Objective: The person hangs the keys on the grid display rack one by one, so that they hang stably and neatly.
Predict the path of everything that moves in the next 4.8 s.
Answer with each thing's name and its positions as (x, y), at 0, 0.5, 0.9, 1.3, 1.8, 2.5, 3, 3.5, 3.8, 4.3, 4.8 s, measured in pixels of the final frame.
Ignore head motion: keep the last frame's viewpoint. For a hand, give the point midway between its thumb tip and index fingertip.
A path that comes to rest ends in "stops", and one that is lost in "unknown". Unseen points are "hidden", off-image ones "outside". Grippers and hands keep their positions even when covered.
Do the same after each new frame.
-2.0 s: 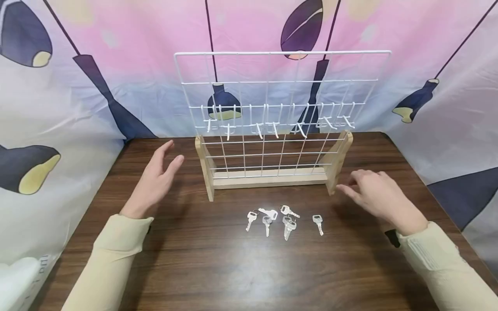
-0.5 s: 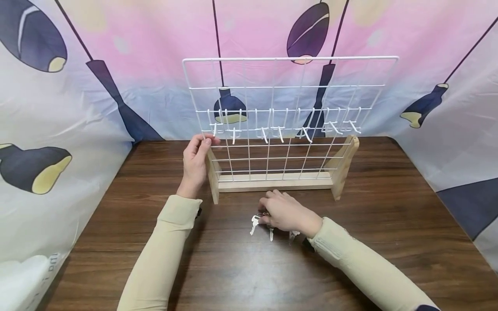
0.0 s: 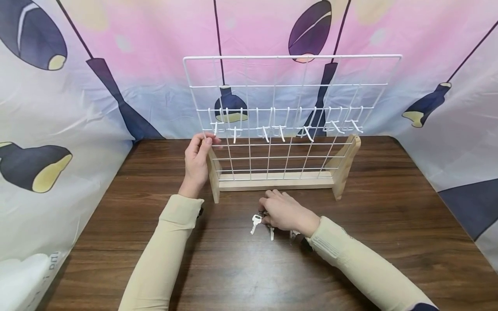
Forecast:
silver key with ring: (256, 223) (256, 222) (256, 222) (255, 222) (257, 221) (257, 222) (256, 222) (253, 221) (250, 218) (245, 213) (243, 201)
right hand: (256, 219) (254, 219) (255, 220) (254, 219) (254, 217) (257, 214) (257, 214) (250, 214) (246, 215) (241, 209) (239, 199)

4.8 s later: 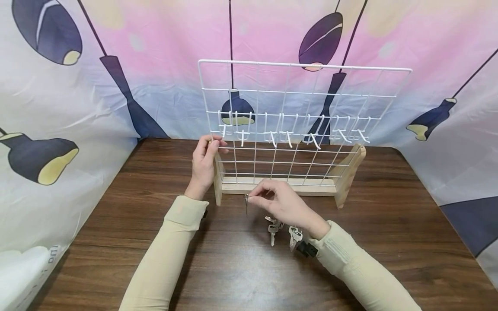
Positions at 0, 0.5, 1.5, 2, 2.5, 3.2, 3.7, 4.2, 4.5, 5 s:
silver key with ring: (247, 204) (246, 198) (244, 190) (243, 180) (236, 174) (229, 159) (228, 156) (224, 155) (222, 154) (222, 149)
right hand: (242, 201) (243, 196) (240, 188) (240, 177) (234, 169) (227, 158) (226, 153) (222, 152) (220, 151) (219, 146)

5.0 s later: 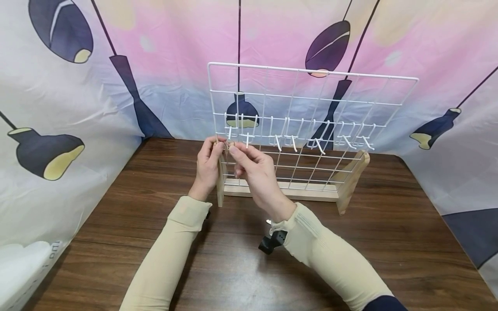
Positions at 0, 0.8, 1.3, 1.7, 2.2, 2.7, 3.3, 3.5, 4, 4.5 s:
right hand: (225, 148) (224, 146) (230, 149) (241, 158) (257, 186) (271, 214) (285, 226) (286, 229) stops

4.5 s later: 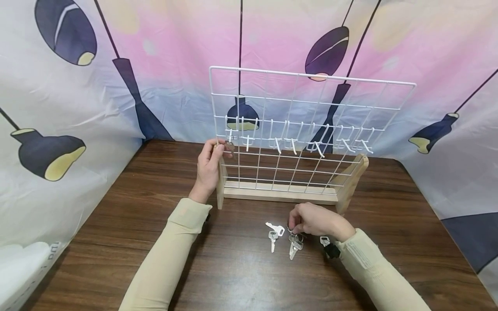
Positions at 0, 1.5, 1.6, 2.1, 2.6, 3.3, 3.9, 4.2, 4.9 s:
silver key with ring: (293, 244) (285, 235) (284, 234) (278, 225) (270, 217) (260, 192) (253, 184) (250, 179) (248, 170)
right hand: (288, 233) (283, 227) (282, 226) (276, 221) (267, 211) (255, 187) (250, 174) (247, 169) (243, 161)

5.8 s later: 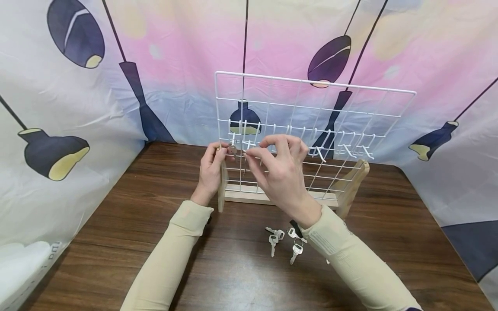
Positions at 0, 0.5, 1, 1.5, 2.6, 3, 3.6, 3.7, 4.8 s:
right hand: (242, 155) (242, 153) (243, 153) (244, 153) (252, 161) (265, 180) (269, 216) (272, 221) (276, 233)

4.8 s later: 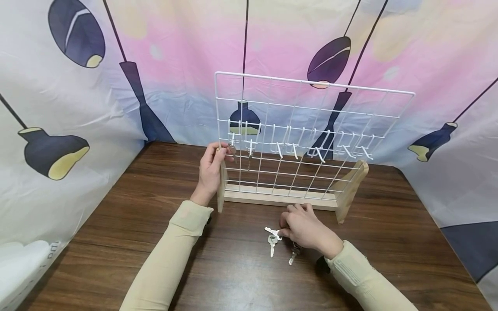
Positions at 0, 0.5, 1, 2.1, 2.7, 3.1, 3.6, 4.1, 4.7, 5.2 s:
silver key with ring: (274, 232) (274, 232) (273, 232) (272, 232) (271, 233) (271, 234) (269, 230) (271, 227) (271, 219) (269, 223)
right hand: (276, 233) (277, 235) (276, 236) (274, 235) (275, 236) (274, 236) (272, 233) (269, 223) (266, 212) (264, 215)

